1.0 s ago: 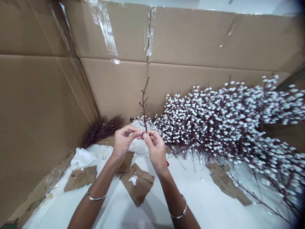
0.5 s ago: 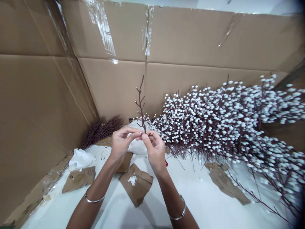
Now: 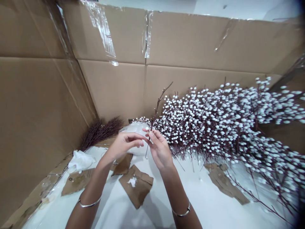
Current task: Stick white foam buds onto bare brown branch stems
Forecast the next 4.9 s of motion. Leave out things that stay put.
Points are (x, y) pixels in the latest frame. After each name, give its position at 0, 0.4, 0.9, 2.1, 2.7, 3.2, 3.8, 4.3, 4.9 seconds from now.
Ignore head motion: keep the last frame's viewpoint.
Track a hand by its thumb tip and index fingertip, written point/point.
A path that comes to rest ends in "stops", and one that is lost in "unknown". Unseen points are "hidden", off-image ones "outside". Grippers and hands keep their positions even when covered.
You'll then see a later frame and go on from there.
brown branch stem: (153, 122) (146, 122) (153, 128) (149, 128) (149, 129) (154, 131) (149, 126) (158, 134) (161, 135)
white foam bud: hidden hidden hidden (142, 133) (143, 134) (152, 129) (154, 128) hidden hidden
left hand: (144, 142)/(145, 139) (147, 144)/(146, 148) (149, 147)/(149, 150) (143, 135)/(141, 133) (144, 136)/(143, 135) (143, 135)/(143, 130) (148, 142)/(149, 144) (149, 142)/(150, 147) (138, 140)/(141, 138)
right hand: (150, 132)/(148, 131) (151, 135)/(147, 127) (153, 131)/(150, 133) (148, 137)/(147, 141) (148, 136)/(146, 139) (154, 131)/(150, 133) (158, 129)/(152, 127) (158, 129)/(158, 132) (159, 129)/(158, 132)

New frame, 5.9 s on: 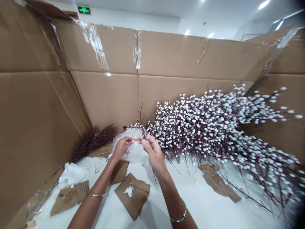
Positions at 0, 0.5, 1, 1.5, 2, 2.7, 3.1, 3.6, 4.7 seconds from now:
brown branch stem: (145, 141) (142, 142) (142, 143) (143, 144) (143, 143) (147, 144) (144, 134) (147, 140) (144, 143)
white foam bud: hidden (133, 138) (135, 140) (135, 141) (137, 140) (143, 138) (146, 136) hidden hidden
white foam bud: hidden (130, 136) (132, 138) (133, 140) (134, 141) (142, 158) (141, 150) (142, 152) (135, 142)
left hand: (134, 142)/(134, 141) (133, 138)/(132, 134) (135, 140)/(134, 136) (134, 142)/(133, 139) (136, 143)/(136, 140) (143, 159)/(146, 161) (143, 152)/(143, 152) (143, 152)/(145, 153) (135, 143)/(140, 141)
right hand: (143, 139)/(141, 143) (139, 143)/(139, 145) (139, 142)/(141, 146) (140, 143)/(141, 146) (140, 142)/(141, 145) (146, 140)/(143, 141) (149, 140)/(145, 134) (149, 138)/(148, 138) (141, 145)/(142, 149)

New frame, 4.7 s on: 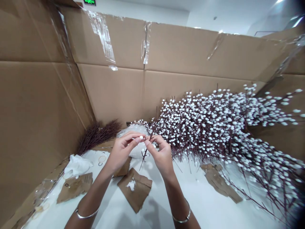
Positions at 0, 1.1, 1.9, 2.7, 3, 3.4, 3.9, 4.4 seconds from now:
brown branch stem: (150, 139) (150, 138) (153, 137) (143, 150) (143, 151) (143, 152) stops
left hand: (141, 139)/(146, 137) (143, 140)/(147, 138) (131, 146)/(130, 143) (141, 136)/(140, 136) (141, 136)/(141, 138) (141, 138)/(139, 138) stops
right hand: (147, 141)/(148, 145) (148, 141)/(148, 143) (150, 137)/(148, 140) (140, 143)/(143, 147) (141, 143)/(144, 148) (140, 144)/(144, 149) (140, 144)/(141, 148) (141, 143)/(139, 146)

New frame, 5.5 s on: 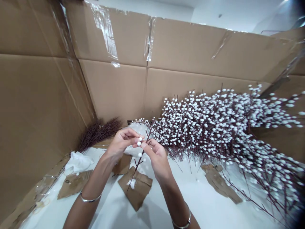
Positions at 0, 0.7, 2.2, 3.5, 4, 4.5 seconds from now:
brown branch stem: (142, 153) (142, 152) (148, 147) (154, 143) (153, 144) (144, 150)
left hand: (141, 140)/(138, 138) (140, 140)/(137, 139) (139, 151)/(145, 153) (128, 146)/(127, 145) (128, 146)/(126, 146) (141, 133)/(142, 131)
right hand: (142, 142)/(140, 147) (142, 142)/(139, 146) (152, 137)/(149, 139) (161, 133)/(158, 135) (158, 134)/(154, 136) (147, 138)/(142, 142)

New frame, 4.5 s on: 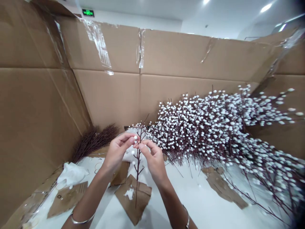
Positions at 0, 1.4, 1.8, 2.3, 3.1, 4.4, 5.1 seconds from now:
brown branch stem: (139, 156) (141, 156) (141, 156) (140, 156) (144, 148) (153, 146) (153, 147)
white foam bud: (135, 137) (137, 140) (137, 141) (137, 141) (147, 131) hidden hidden
left hand: (135, 139)/(136, 136) (138, 141)/(137, 140) (137, 142)/(137, 140) (137, 143)/(137, 141) (142, 163)/(142, 170) unknown
right hand: (140, 144)/(136, 148) (141, 143)/(138, 148) (141, 144)/(137, 148) (141, 144)/(136, 148) (158, 137)/(149, 136) (157, 136)/(156, 137) (154, 137)/(153, 140)

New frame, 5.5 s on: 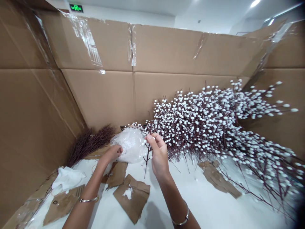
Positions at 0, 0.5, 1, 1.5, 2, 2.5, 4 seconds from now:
brown branch stem: (149, 146) (149, 147) (148, 147) (143, 146) stops
white foam bud: hidden hidden (125, 139) (129, 136) (130, 137) (129, 140) (132, 142)
left hand: (118, 155)/(122, 153) (120, 155)/(122, 154) (126, 141)/(125, 140) (132, 139)/(131, 134) (132, 140)/(131, 135) (130, 143)/(131, 138) (131, 144)/(135, 140)
right hand: (149, 135)/(148, 139) (149, 135)/(149, 140) (147, 136)/(146, 140) (139, 141)/(139, 144) stops

